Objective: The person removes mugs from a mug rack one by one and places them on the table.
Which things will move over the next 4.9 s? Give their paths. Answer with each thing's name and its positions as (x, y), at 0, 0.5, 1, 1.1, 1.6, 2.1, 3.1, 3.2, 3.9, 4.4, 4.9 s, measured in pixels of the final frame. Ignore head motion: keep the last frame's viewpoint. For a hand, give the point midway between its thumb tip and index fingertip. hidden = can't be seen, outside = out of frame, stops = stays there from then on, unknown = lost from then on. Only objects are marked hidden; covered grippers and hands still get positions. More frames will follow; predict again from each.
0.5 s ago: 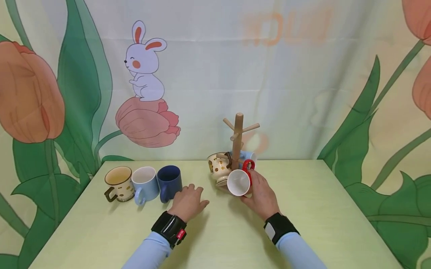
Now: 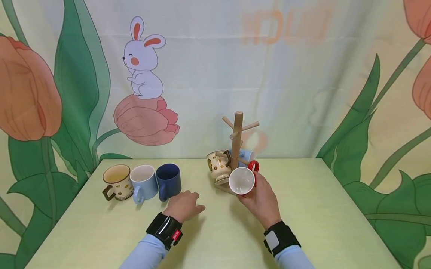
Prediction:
red mug: (243, 180) (252, 189) (245, 200) (244, 202) (236, 214) (229, 231) (230, 239) (230, 238) (228, 227) (219, 217) (198, 202)
right hand: (236, 179) (241, 185) (237, 191) (235, 193) (228, 204) (223, 218) (224, 224) (224, 222) (230, 208) (239, 205) (246, 208)

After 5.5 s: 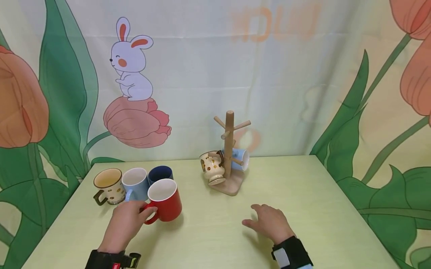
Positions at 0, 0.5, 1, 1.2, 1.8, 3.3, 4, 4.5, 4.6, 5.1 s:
red mug: (164, 200) (135, 206) (109, 208) (104, 212) (103, 216) (100, 218) stops
left hand: (156, 204) (129, 208) (108, 213) (103, 216) (101, 220) (141, 191) (180, 186) (195, 179) (196, 177) (204, 164)
right hand: (240, 206) (240, 206) (238, 206) (238, 207) (238, 207) (238, 207) (239, 206) (240, 199) (240, 197) (238, 180)

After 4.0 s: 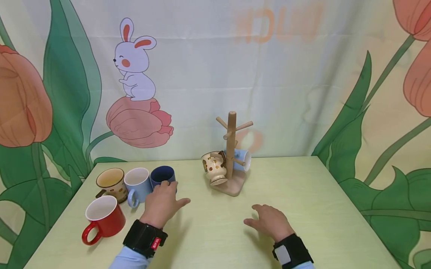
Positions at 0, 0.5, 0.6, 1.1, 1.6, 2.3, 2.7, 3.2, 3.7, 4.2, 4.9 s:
cream spotted mug with brown handle: (215, 168) (215, 168) (215, 168) (215, 168) (215, 168) (218, 170) (218, 170) (219, 172) (221, 174) (221, 177) (224, 179)
left hand: (182, 186) (197, 179) (198, 177) (206, 165) (209, 156) (210, 154) (210, 154) (211, 157) (211, 159) stops
right hand: (241, 206) (242, 200) (242, 197) (240, 180) (233, 165) (233, 164) (234, 163) (236, 161) stops

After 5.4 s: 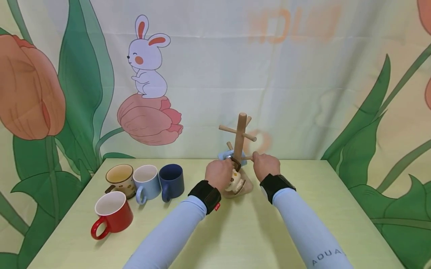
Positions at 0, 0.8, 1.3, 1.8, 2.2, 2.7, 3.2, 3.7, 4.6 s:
cream spotted mug with brown handle: (235, 181) (236, 181) (236, 182) (235, 182) (236, 182) (234, 181) (225, 178) (222, 178) (226, 180)
left hand: (221, 165) (222, 165) (222, 165) (222, 164) (222, 165) (220, 166) (212, 158) stops
right hand: (245, 158) (245, 158) (245, 158) (245, 157) (245, 156) (240, 160) (228, 167) (222, 166) (229, 169)

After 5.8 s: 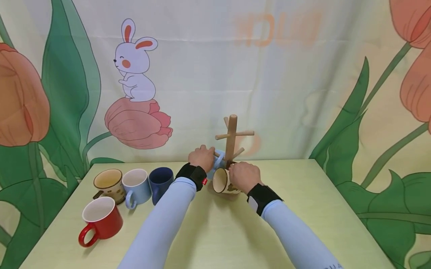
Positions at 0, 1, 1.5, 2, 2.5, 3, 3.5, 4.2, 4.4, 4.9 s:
cream spotted mug with brown handle: (224, 181) (227, 181) (230, 180) (233, 179) stops
left hand: (208, 153) (204, 155) (204, 157) (204, 159) (204, 160) (203, 162) (200, 170) (199, 197) (198, 197) (195, 199)
right hand: (226, 169) (229, 170) (230, 165) (231, 163) (232, 162) (232, 160) (245, 164) (233, 173) (232, 174) (229, 175)

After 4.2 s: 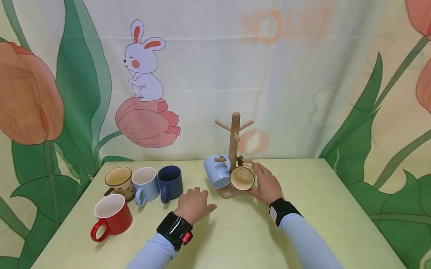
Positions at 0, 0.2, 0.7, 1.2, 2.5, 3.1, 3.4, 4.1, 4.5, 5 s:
cream spotted mug with brown handle: (243, 176) (243, 176) (240, 176) (242, 176) (262, 184) (250, 199) (244, 207) (235, 235) (236, 236) (235, 230)
left hand: (206, 195) (205, 196) (203, 197) (203, 198) (199, 200) (206, 198) (210, 196) (218, 216) (216, 221) (217, 220)
right hand: (241, 172) (239, 172) (236, 174) (238, 174) (251, 178) (241, 189) (236, 197) (228, 220) (230, 221) (232, 211)

